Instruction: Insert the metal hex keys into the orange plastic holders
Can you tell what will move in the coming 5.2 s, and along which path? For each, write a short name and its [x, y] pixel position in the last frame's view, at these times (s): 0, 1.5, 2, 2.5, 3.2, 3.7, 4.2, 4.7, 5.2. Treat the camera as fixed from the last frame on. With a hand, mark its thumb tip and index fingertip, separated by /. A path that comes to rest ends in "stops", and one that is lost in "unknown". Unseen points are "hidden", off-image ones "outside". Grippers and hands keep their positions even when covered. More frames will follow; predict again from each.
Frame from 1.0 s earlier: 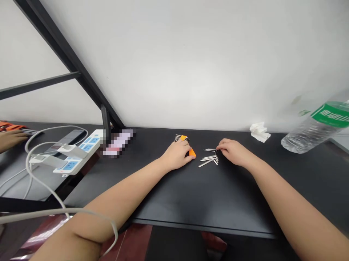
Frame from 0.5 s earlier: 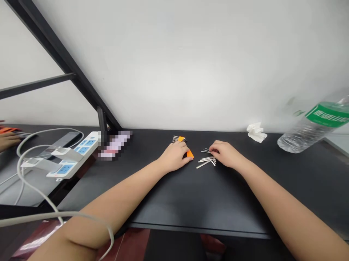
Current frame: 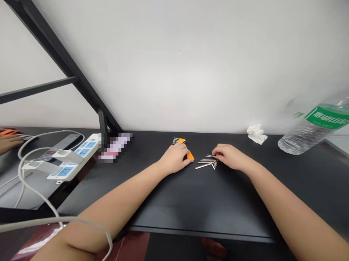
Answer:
large metal hex key: [205, 165] hidden [201, 163] [198, 162] [196, 164] stops
metal hex key: hidden hidden hidden hidden hidden [211, 156] [200, 162] [198, 161] [197, 161]
bunch of metal hex keys: [208, 160] [210, 156] hidden hidden [209, 155] [211, 154] hidden hidden hidden
right hand: [218, 154]/[214, 158] [218, 158]/[216, 159] [210, 164]/[210, 167] [207, 164]/[208, 166] [213, 158]/[212, 160] [220, 157]/[220, 161] [210, 164]/[208, 166] [206, 162]/[202, 165] [201, 161]/[201, 162]

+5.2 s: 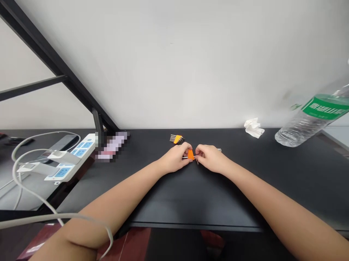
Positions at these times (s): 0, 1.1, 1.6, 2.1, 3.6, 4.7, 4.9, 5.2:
metal hex key: hidden [206, 154] [196, 156] [195, 155] hidden hidden hidden hidden
right hand: [198, 157]/[197, 158] [214, 157]/[214, 159] [204, 157]/[201, 160] [202, 157]/[199, 161] [207, 157]/[207, 159] [195, 154]/[196, 155] [193, 154]/[196, 156] [214, 150]/[215, 152]

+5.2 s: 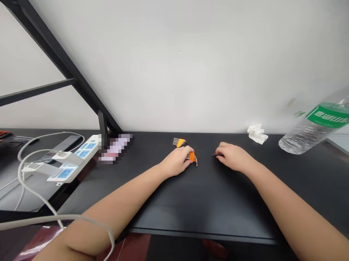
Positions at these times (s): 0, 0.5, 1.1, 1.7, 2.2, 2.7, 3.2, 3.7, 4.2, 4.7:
metal hex key: [214, 154] [210, 159] [199, 157] [199, 157] [201, 157] [199, 159] hidden hidden hidden hidden
small metal hex key: hidden hidden hidden hidden hidden hidden [218, 154] [211, 153] [200, 156] [199, 157]
left hand: [192, 161]/[194, 154] [192, 160]/[196, 153] [194, 159]/[198, 157] [196, 160]/[197, 161] [194, 159]/[196, 159] [194, 159]/[195, 158] [192, 159]/[194, 154] [192, 159]/[194, 155] [193, 159]/[195, 157] [195, 160]/[196, 158]
right hand: [219, 155]/[219, 157] [216, 162]/[216, 164] [204, 158]/[202, 161] [205, 159]/[202, 162] [205, 160]/[206, 159] [203, 161]/[204, 161] [225, 154]/[226, 159] [219, 157]/[219, 159] [206, 156]/[204, 159] [204, 157]/[203, 162]

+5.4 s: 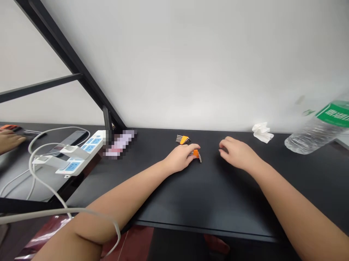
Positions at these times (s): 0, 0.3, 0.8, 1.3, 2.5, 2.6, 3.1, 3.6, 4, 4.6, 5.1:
orange hex key holder: [196, 154] [197, 155] [197, 155] [198, 155] [200, 154] [201, 153] [221, 140] [220, 144] stops
orange hex key holder: [184, 140] [184, 140] [184, 140] [184, 140] [184, 140] [182, 141] [184, 143] [185, 146] [187, 149] [193, 154] [194, 154]
small metal hex key: hidden [220, 152] [203, 155] [202, 155] hidden hidden hidden hidden hidden hidden hidden
bunch of metal hex keys: hidden hidden hidden hidden hidden hidden hidden hidden [184, 150] [192, 155] [194, 155]
left hand: [195, 156]/[200, 149] [196, 155]/[202, 153] [197, 157]/[198, 155] [196, 157]/[198, 156] [191, 158]/[195, 152] [181, 148]/[189, 140] [183, 145]/[188, 141] [184, 145]/[188, 141] [189, 154]/[191, 142] [196, 160]/[197, 153] [196, 160]/[198, 154]
right hand: [221, 150]/[222, 151] [226, 155]/[227, 157] [211, 159]/[211, 161] [209, 158]/[209, 161] [200, 157]/[202, 158] [202, 155]/[203, 157] [219, 143]/[219, 138] [221, 141]/[220, 138] [199, 157]/[194, 150] [197, 157]/[198, 154] [198, 157]/[197, 153]

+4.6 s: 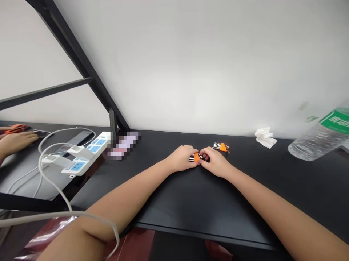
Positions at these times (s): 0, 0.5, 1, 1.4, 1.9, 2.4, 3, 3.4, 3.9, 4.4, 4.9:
bunch of metal hex keys: [195, 158] [196, 158] [197, 159] [201, 158] [204, 157] [202, 158] [204, 158] [205, 157] [206, 157] [203, 158] [209, 159]
left hand: [199, 163]/[199, 157] [199, 163]/[200, 158] [198, 163]/[200, 157] [198, 164]/[199, 155] [196, 164]/[197, 156] [197, 164]/[197, 157] [190, 162]/[194, 154] [191, 161]/[194, 152] [191, 161]/[194, 152] [191, 161]/[195, 153] [194, 162]/[197, 151]
right hand: [200, 160]/[200, 158] [201, 160]/[200, 156] [203, 161]/[204, 163] [206, 159]/[207, 162] [211, 157]/[214, 159] [208, 158]/[202, 158] [213, 156]/[209, 157] [215, 152]/[212, 155] [216, 150]/[212, 153] [209, 157]/[208, 159] [213, 156]/[217, 155]

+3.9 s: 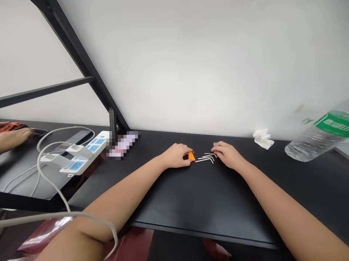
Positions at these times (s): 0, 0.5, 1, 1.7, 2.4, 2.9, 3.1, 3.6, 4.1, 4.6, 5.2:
orange hex key holder: [191, 157] [192, 156] [193, 156] [198, 159] [193, 156] stops
bunch of metal hex keys: [206, 157] [203, 158] [208, 159] [211, 160] [214, 160] [214, 160] [214, 160] [214, 159] [209, 159] [209, 158] hidden
left hand: [191, 161]/[194, 152] [191, 160]/[194, 153] [193, 162]/[197, 151] [197, 165]/[199, 158] [193, 161]/[195, 153] [194, 162]/[195, 152] [193, 162]/[195, 152] [193, 162]/[195, 152] [194, 164]/[195, 153] [192, 161]/[198, 151] [192, 161]/[199, 152]
right hand: [215, 150]/[211, 153] [209, 157]/[207, 159] [212, 156]/[216, 155] [205, 155]/[206, 159] [227, 154]/[227, 156] [227, 153]/[219, 150] [227, 153]/[221, 153] [225, 156]/[223, 162] [216, 161]/[215, 162] [216, 163]/[216, 166] [210, 163]/[210, 166]

